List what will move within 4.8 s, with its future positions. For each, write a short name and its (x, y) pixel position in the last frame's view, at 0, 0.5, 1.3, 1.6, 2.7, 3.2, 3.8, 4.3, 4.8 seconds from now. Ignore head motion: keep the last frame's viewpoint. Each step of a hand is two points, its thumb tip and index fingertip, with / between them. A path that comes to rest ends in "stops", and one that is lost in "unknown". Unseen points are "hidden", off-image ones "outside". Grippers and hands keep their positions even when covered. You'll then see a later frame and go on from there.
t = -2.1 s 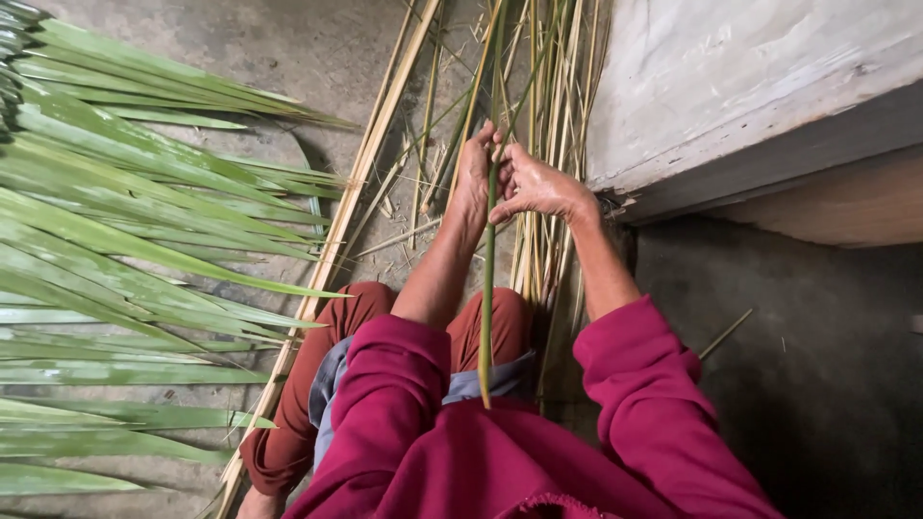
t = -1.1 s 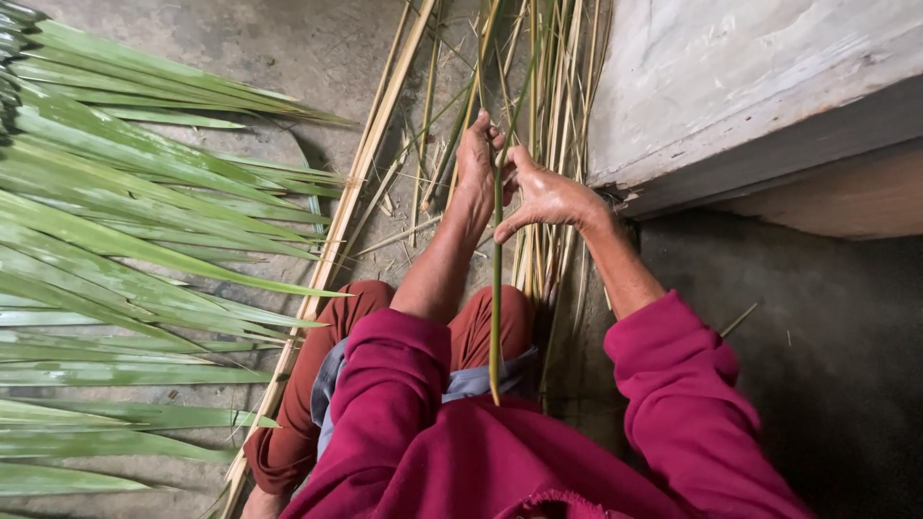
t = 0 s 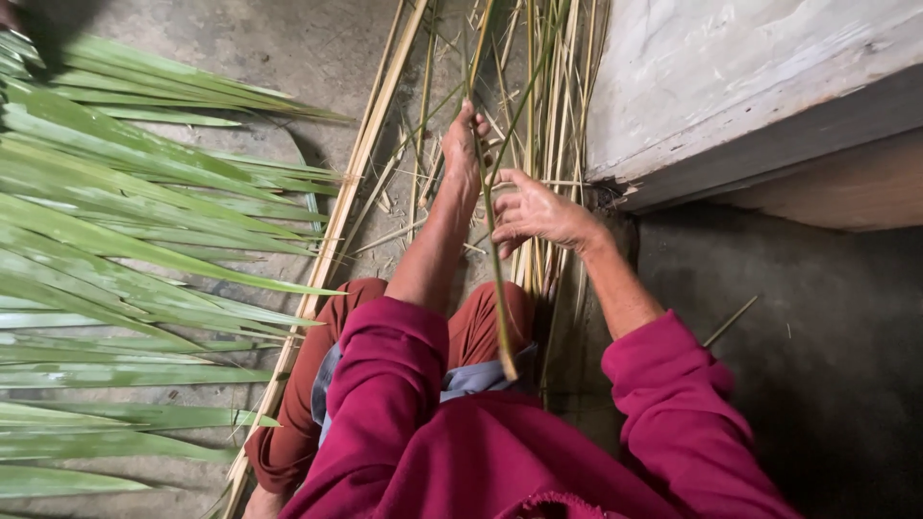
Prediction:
thin green bamboo strip: (486, 185) (487, 173) (493, 175) (497, 173) (503, 179) (503, 184) (499, 187) (500, 171) (497, 175)
left hand: (463, 105)/(478, 119) (473, 93)/(504, 112) (466, 116)/(495, 131) (476, 115)/(506, 128) (482, 122)/(508, 148) (475, 117)/(502, 139) (462, 113)/(497, 129) (477, 125)/(503, 148) (472, 127)/(499, 151)
right hand: (494, 232)/(490, 178) (490, 227)/(487, 163) (488, 238)/(499, 166) (490, 240)/(514, 154) (487, 252)/(509, 169) (495, 242)/(509, 183) (503, 230)/(504, 200) (492, 227)/(499, 171) (491, 262)/(503, 180)

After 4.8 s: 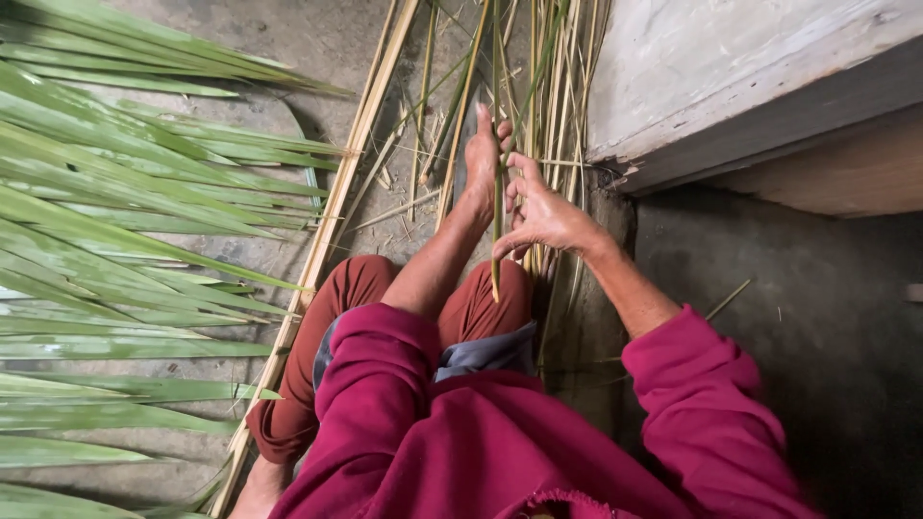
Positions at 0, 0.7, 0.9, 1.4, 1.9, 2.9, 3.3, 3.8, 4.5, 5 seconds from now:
left hand: (474, 108)/(501, 134) (459, 113)/(488, 131) (459, 108)/(486, 129) (447, 94)/(475, 115) (483, 99)/(508, 126) (460, 112)/(490, 132) (455, 110)/(483, 129) (465, 103)/(491, 126) (471, 121)/(494, 144) (481, 119)/(493, 144)
right hand: (492, 249)/(505, 164) (501, 242)/(510, 171) (497, 241)/(508, 177) (490, 236)/(491, 178) (497, 222)/(504, 152) (499, 225)/(512, 173) (498, 223)/(505, 190) (481, 218)/(488, 193) (496, 211)/(501, 186) (489, 176)/(488, 188)

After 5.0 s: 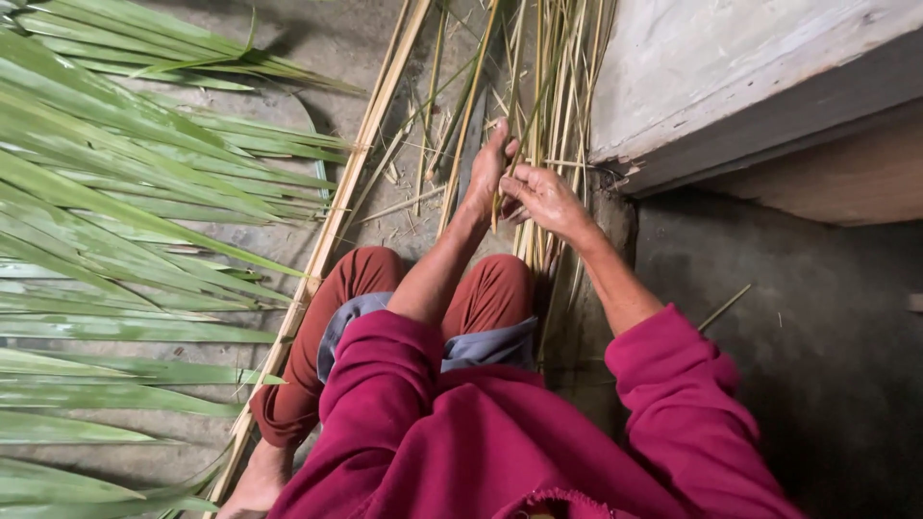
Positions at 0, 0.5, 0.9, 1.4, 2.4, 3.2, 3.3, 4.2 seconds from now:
thin green bamboo strip: (511, 161) (463, 130) (448, 128) (472, 137) (506, 76) (524, 124) (516, 131) (506, 131)
left hand: (497, 122)/(507, 147) (448, 150)/(456, 169) (426, 182)/(431, 200) (471, 183)/(476, 190) (505, 108)/(514, 111) (507, 243)/(503, 250) (500, 260)/(497, 266) (489, 232)/(495, 239)
right hand: (503, 177)/(501, 189) (491, 225)/(499, 226) (491, 229)/(499, 234) (471, 220)/(467, 190) (565, 46)/(549, 91) (539, 34)/(537, 34) (523, 71)/(523, 63) (520, 44)/(547, 58)

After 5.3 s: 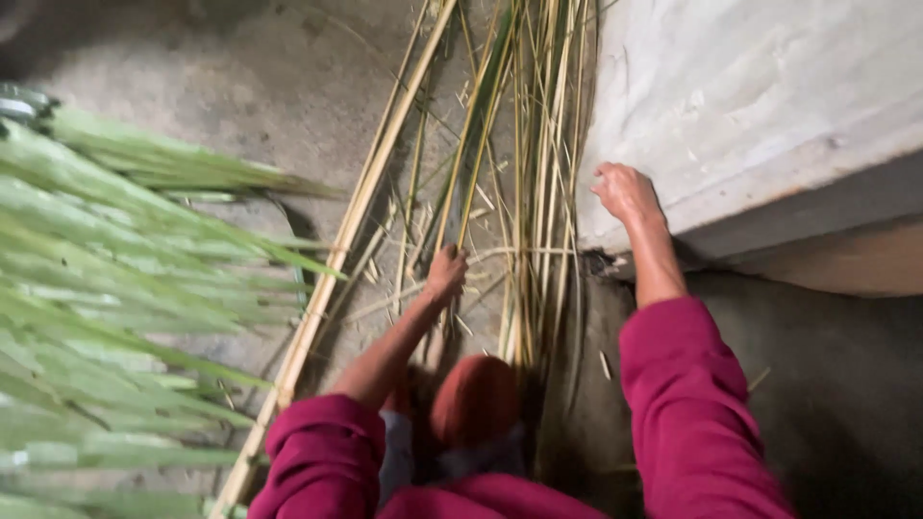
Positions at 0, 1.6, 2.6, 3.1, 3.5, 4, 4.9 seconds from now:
left hand: (463, 253)/(465, 257) (461, 340)/(451, 332) (428, 204)/(425, 203) (437, 222)/(431, 223) (454, 232)/(442, 232) (443, 255)/(426, 256) (460, 246)/(452, 250)
right hand: (596, 190)/(597, 178) (619, 292)/(630, 280) (463, 228)/(482, 208) (480, 215)/(494, 193) (484, 219)/(501, 193) (495, 209)/(507, 180) (495, 224)/(508, 186)

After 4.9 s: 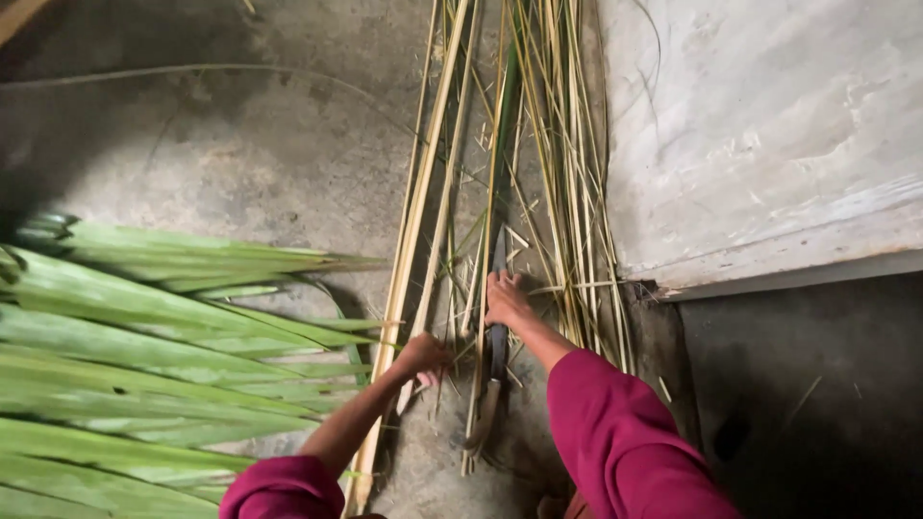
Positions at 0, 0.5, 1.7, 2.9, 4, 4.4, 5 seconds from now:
machete with wooden handle: (496, 340) (496, 340) (496, 340) (496, 340) (476, 333) (487, 339) (492, 356)
wide pale bamboo slat: (446, 202) (426, 214) (431, 208) (374, 260) (402, 294) (427, 316) (427, 316)
long narrow tan bamboo slat: (407, 238) (407, 238) (407, 238) (407, 238) (407, 238) (407, 238) (376, 309)
left hand: (454, 365)/(448, 367) (499, 419)/(494, 427) (408, 337)/(402, 328) (388, 357)/(379, 342) (397, 338)/(391, 333) (373, 364)/(363, 351) (379, 360)/(364, 353)
right hand: (486, 324)/(493, 281) (504, 237)/(491, 236) (564, 316)/(567, 304) (550, 260)/(568, 247) (473, 352)/(489, 341) (467, 344)/(492, 344) (474, 359)/(484, 365)

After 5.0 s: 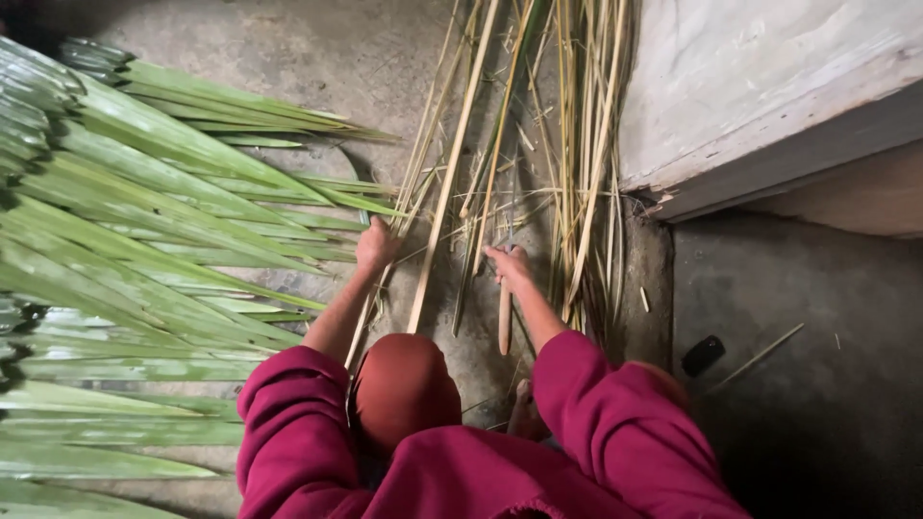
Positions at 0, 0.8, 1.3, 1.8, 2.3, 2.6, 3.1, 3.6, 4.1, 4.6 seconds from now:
machete with wooden handle: (508, 245) (486, 238) (494, 239) (492, 242) (498, 247) (504, 250) (499, 230) (495, 228) (497, 224) (512, 217)
long green bamboo slat: (397, 216) (401, 237) (403, 238) (399, 244) (408, 191) (410, 190) (387, 177) (411, 172) (418, 166) (421, 192)
long narrow tan bamboo slat: (402, 195) (407, 201) (412, 200) (423, 154) stops
left hand: (399, 242)/(386, 234) (390, 286)/(386, 277) (380, 347)/(376, 354) (379, 333)/(375, 339) (418, 201)/(405, 184) (408, 194)/(403, 188) (397, 144)/(396, 141) (415, 168)/(414, 167) (422, 180)/(417, 183) (421, 212)/(423, 209)
right hand: (489, 250)/(498, 258) (471, 226)/(480, 242) (473, 230)/(483, 242) (476, 230)/(484, 247) (484, 238)/(490, 258) (488, 243)/(498, 260) (488, 237)/(485, 264) (485, 234)/(481, 262) (491, 232)/(482, 249) (512, 220)/(499, 232)

